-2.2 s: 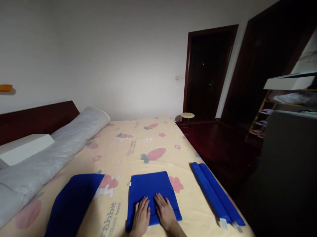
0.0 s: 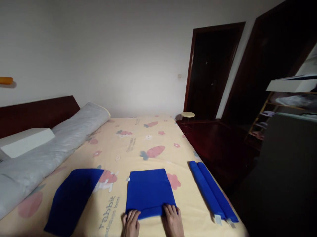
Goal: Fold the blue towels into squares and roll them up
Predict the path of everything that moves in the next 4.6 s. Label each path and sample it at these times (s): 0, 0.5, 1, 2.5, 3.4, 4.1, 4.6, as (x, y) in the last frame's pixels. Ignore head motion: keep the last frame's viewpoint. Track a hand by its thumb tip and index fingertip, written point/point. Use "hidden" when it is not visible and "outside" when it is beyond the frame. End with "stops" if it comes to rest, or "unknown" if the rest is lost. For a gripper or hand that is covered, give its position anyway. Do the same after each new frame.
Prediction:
blue towel: (150, 194) (150, 201) stops
left hand: (133, 221)/(141, 212) (133, 224)/(139, 217) (125, 220)/(129, 218) (141, 214)/(142, 204) (136, 208)/(136, 198) (133, 206)/(134, 197) (122, 208)/(123, 201)
right hand: (167, 215)/(163, 208) (167, 220)/(164, 217) (170, 219)/(166, 213) (157, 213)/(156, 204) (161, 204)/(162, 194) (167, 202)/(166, 193) (177, 208)/(174, 196)

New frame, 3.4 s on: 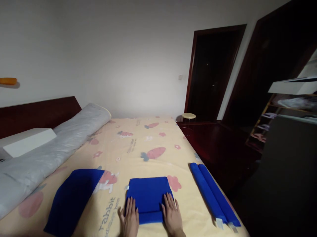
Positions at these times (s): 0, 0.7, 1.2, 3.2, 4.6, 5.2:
left hand: (136, 209)/(136, 198) (132, 207)/(134, 198) (122, 209)/(122, 202) (128, 219)/(133, 211) (138, 210)/(135, 199) (137, 207)/(137, 197)
right hand: (161, 205)/(162, 195) (167, 203)/(166, 194) (177, 209)/(174, 197) (168, 217)/(164, 208) (162, 203)/(163, 195) (163, 201)/(162, 194)

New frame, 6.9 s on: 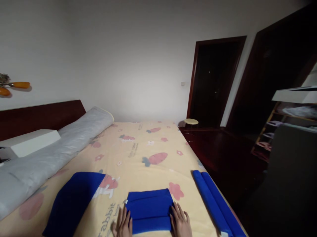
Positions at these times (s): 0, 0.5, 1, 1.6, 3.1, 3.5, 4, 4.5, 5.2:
blue towel: (150, 211) (150, 210) (150, 218) (149, 215) (150, 215) (149, 213) (149, 216) stops
right hand: (171, 217)/(169, 208) (172, 229)/(165, 218) (169, 230)/(166, 226) (158, 230)/(153, 217) (161, 214)/(159, 207) (152, 222)/(147, 213) (171, 209)/(168, 206) (169, 200)/(167, 198) (171, 201)/(168, 198)

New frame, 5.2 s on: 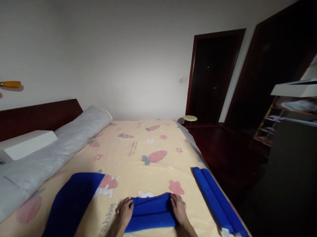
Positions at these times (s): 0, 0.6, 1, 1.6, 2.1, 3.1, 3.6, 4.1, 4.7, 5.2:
left hand: (130, 205)/(133, 201) (130, 205)/(131, 195) (141, 209)/(143, 195) (144, 208)/(144, 197) (132, 205)/(131, 195) (129, 234)/(136, 218) (129, 234)/(135, 226) (128, 229)/(133, 215) (135, 236)/(142, 213) (132, 221)/(138, 212)
right hand: (171, 198)/(168, 195) (170, 200)/(168, 195) (159, 207)/(155, 196) (157, 207)/(156, 197) (166, 202)/(166, 193) (175, 228)/(168, 214) (174, 228)/(171, 227) (172, 225)/(167, 211) (174, 230)/(165, 212) (171, 217)/(166, 213)

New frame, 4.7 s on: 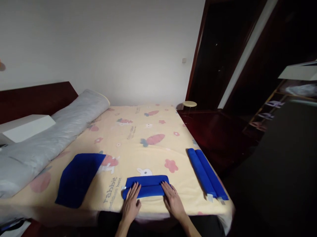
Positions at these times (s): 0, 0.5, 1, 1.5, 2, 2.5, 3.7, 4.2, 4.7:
blue towel: (148, 187) (147, 183) (148, 180) (147, 177) (147, 177) (147, 176) (147, 177) (147, 174) (153, 190)
left hand: (134, 201)/(140, 185) (131, 191)/(137, 184) (132, 182)/(133, 175) (138, 188)/(140, 176) (141, 182)/(145, 172) (133, 181)/(136, 171) (128, 183)/(132, 174) (141, 184)/(139, 178) (155, 202)/(154, 191)
right hand: (167, 196)/(161, 184) (165, 187)/(161, 184) (164, 184)/(160, 174) (161, 183)/(159, 172) (153, 182)/(148, 171) (160, 179)/(157, 169) (163, 181)/(159, 172) (153, 169)/(152, 161) (147, 192)/(143, 178)

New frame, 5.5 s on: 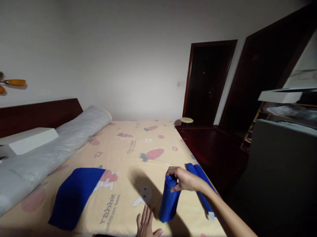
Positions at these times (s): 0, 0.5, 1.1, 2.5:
blue towel: (169, 199) (196, 189) (189, 180) (192, 187)
right hand: (170, 193)/(166, 179) (197, 169)/(191, 164) (198, 202)/(188, 193) (195, 199)/(213, 192)

